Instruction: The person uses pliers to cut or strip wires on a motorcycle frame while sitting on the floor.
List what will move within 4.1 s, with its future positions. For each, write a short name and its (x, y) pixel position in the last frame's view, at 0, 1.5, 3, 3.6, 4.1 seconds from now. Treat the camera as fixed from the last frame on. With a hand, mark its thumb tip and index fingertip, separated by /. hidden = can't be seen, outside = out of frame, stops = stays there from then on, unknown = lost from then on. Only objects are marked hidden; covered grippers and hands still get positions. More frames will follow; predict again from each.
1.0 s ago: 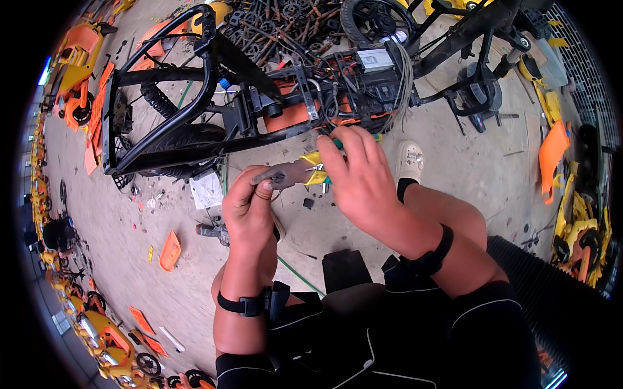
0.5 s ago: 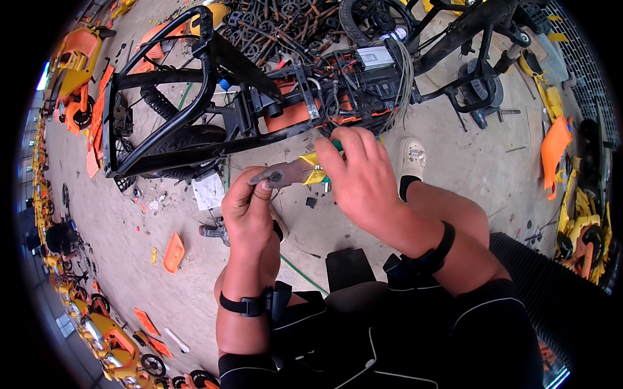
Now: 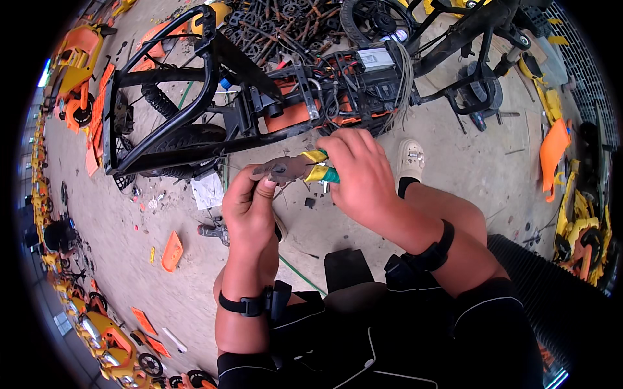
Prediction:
pliers with yellow and green handles: (311, 166) (314, 150) (341, 135) (352, 224) (354, 227)
short thin piece of wire: (280, 190) (280, 147) hidden hidden hidden
left hand: (270, 176)/(276, 170) (267, 152)/(276, 151) (264, 167)/(270, 164) (268, 278)/(275, 245) (332, 246)/(325, 234)
right hand: (338, 177)/(324, 145) (330, 166)/(319, 152) (345, 165)/(335, 149) (358, 269)/(343, 211) (369, 256)/(357, 221)

